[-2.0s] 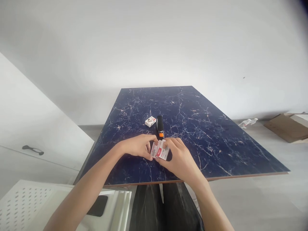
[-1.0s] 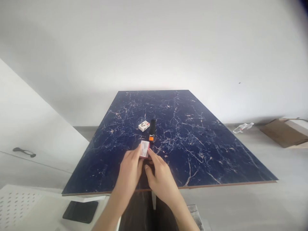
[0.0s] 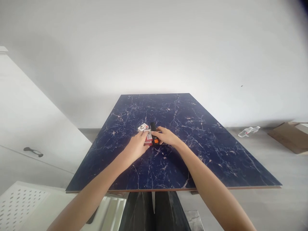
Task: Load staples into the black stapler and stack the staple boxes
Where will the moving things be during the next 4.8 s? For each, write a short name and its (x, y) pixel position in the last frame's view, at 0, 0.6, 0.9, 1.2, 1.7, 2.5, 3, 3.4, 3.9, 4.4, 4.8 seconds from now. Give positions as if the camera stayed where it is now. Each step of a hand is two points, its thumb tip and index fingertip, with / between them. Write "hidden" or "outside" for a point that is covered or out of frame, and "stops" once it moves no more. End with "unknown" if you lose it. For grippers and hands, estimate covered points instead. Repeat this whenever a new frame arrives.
black stapler with orange button: (154, 133) (156, 132) (155, 133) (155, 133) (155, 133) (155, 133) (155, 133) (155, 133) (158, 128) (168, 126) (214, 120)
thick white printed box: (143, 128) (143, 128) (143, 128) (143, 128) (145, 126) (147, 128) (148, 127) (147, 127) (151, 126) (159, 124) (201, 119)
red and white staple box: (148, 137) (148, 136) (149, 136) (149, 137) (148, 137) (148, 137) (149, 137) (148, 137) (153, 135) (161, 132) (205, 125)
left hand: (147, 144)/(149, 132) (150, 145)/(148, 139) (149, 146)/(148, 136) (149, 146)/(147, 137) (150, 135)/(145, 132) (148, 131)/(148, 126) (149, 149)/(151, 126) (149, 148)/(151, 126) (155, 146)/(158, 125) (162, 143)/(161, 128) (206, 137)/(204, 122)
right hand: (152, 132)/(155, 133) (152, 131)/(156, 134) (152, 132)/(156, 134) (152, 132)/(157, 136) (152, 131)/(156, 134) (152, 131)/(156, 133) (154, 130)/(157, 131) (154, 129)/(157, 131) (156, 134)/(159, 129) (165, 130)/(167, 128) (210, 123)/(208, 122)

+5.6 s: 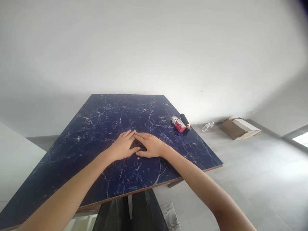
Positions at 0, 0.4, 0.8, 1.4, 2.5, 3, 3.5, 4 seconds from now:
black stapler with orange button: (185, 122) (185, 122) (185, 122) (184, 120) (114, 121) (107, 125) stops
thick white printed box: (175, 120) (175, 120) (175, 120) (175, 120) (104, 122) stops
red and white staple box: (180, 125) (180, 125) (180, 125) (180, 125) (103, 129) (98, 128) (93, 125) (88, 124)
left hand: (139, 147)/(138, 134) (140, 148)/(138, 133) (139, 146)/(138, 133) (104, 126)/(106, 122) (110, 135)/(110, 125) (101, 135)/(104, 123) (96, 126)/(97, 121) (89, 125)/(88, 120)
right hand: (137, 154)/(133, 136) (137, 154)/(132, 135) (141, 146)/(137, 133) (183, 122)/(182, 124) (111, 125)/(114, 123) (107, 136)/(108, 124) (102, 141)/(101, 132) (102, 141)/(99, 134)

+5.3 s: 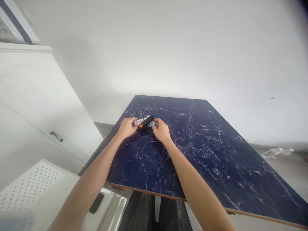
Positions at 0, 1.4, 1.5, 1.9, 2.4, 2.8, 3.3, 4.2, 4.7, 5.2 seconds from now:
black stapler with orange button: (146, 123) (147, 129) (147, 128) (147, 128) (149, 128) (148, 128) (148, 127) (149, 131) stops
red and white staple box: (137, 122) (133, 121) (133, 121) (132, 127) hidden hidden hidden (130, 124) stops
red and white staple box: hidden (142, 123) (142, 123) (142, 123) (142, 123) (142, 123) (142, 123) (151, 123) (151, 122) (148, 123)
left hand: (136, 126)/(138, 120) (133, 125)/(134, 120) (133, 125)/(134, 120) (133, 134)/(130, 129) (141, 130)/(142, 125) (140, 129)/(141, 125) (139, 129)/(140, 125) (148, 127)/(148, 120) (146, 125)/(147, 120) (145, 122)/(143, 121)
right hand: (154, 127)/(152, 121) (160, 132)/(157, 131) (160, 132)/(156, 131) (162, 131)/(159, 130) (164, 132)/(157, 131) (164, 127)/(162, 125) (156, 135)/(154, 133) (153, 125)/(151, 124) (156, 124)/(153, 124) (166, 118)/(165, 117)

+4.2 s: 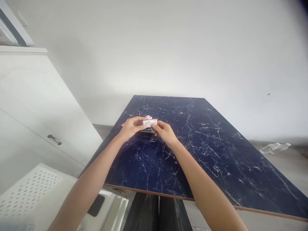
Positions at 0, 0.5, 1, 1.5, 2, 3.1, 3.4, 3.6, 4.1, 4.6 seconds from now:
red and white staple box: (123, 124) (123, 124) (123, 124) (123, 124) (123, 124) (123, 124) (123, 124) (123, 124) (125, 118) (153, 155)
red and white staple box: (150, 123) (151, 122) (147, 123) (151, 123) (151, 121) (151, 122) (152, 122) (153, 125) (152, 137) (154, 139)
left hand: (147, 126)/(147, 120) (145, 124)/(146, 120) (145, 122)/(142, 121) (147, 123)/(145, 123) (146, 123)/(145, 121) (148, 124)/(146, 121) (149, 125)/(148, 122) (128, 112)/(131, 113) (128, 121)/(128, 116) (139, 125)/(142, 119)
right hand: (153, 124)/(150, 123) (155, 124)/(153, 123) (165, 117)/(164, 116) (161, 118)/(161, 120) (161, 118)/(159, 117) (159, 120)/(157, 120) (157, 121)/(157, 121) (159, 122)/(158, 124) (156, 130)/(156, 133) (160, 123)/(156, 118)

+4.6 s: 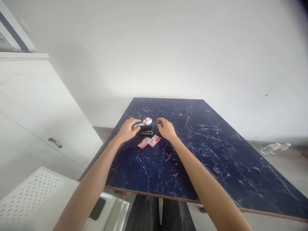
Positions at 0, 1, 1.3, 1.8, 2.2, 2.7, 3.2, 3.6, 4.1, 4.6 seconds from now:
black stapler with orange button: (145, 130) (144, 127) (147, 133) (160, 144) (161, 139) (162, 141) stops
thick white printed box: (147, 121) (150, 122) (151, 125) (170, 135) (183, 145) (188, 144) stops
red and white staple box: (154, 141) (154, 141) (154, 141) (154, 141) (154, 141) (163, 158) (167, 158) stops
red and white staple box: (140, 124) hidden hidden hidden (158, 135) stops
left hand: (139, 128)/(142, 122) (143, 133)/(144, 127) (145, 139)/(148, 131) (158, 151)/(162, 143) (158, 145)/(156, 140) (159, 145)/(156, 143) (152, 142)/(154, 139) stops
right hand: (160, 125)/(156, 120) (156, 128)/(153, 122) (156, 129)/(150, 125) (172, 139)/(168, 134) (179, 143)/(182, 143) (158, 165)/(158, 156) (175, 144)/(172, 139) (170, 144)/(172, 145) (179, 144)/(178, 144) (177, 144)/(175, 143)

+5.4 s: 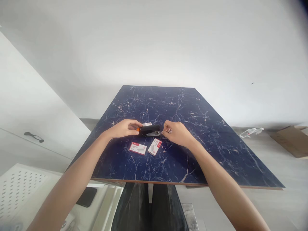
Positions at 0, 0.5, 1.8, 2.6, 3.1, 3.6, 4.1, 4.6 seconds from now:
red and white staple box: (154, 147) (154, 142) (150, 127) (145, 129) (144, 130) (141, 130) (147, 131) (147, 128)
left hand: (139, 133)/(143, 127) (143, 129)/(145, 129) (143, 127)/(147, 124) (145, 125)/(146, 124) (141, 123)/(142, 124) (135, 120)/(137, 118) (142, 126)/(146, 126) (140, 122)/(144, 119)
right hand: (164, 132)/(165, 132) (159, 143)/(155, 142) (161, 126)/(161, 123) (163, 138)/(163, 129) (159, 135)/(163, 131) (153, 136)/(151, 136) (154, 133)/(152, 136) (162, 129)/(162, 129)

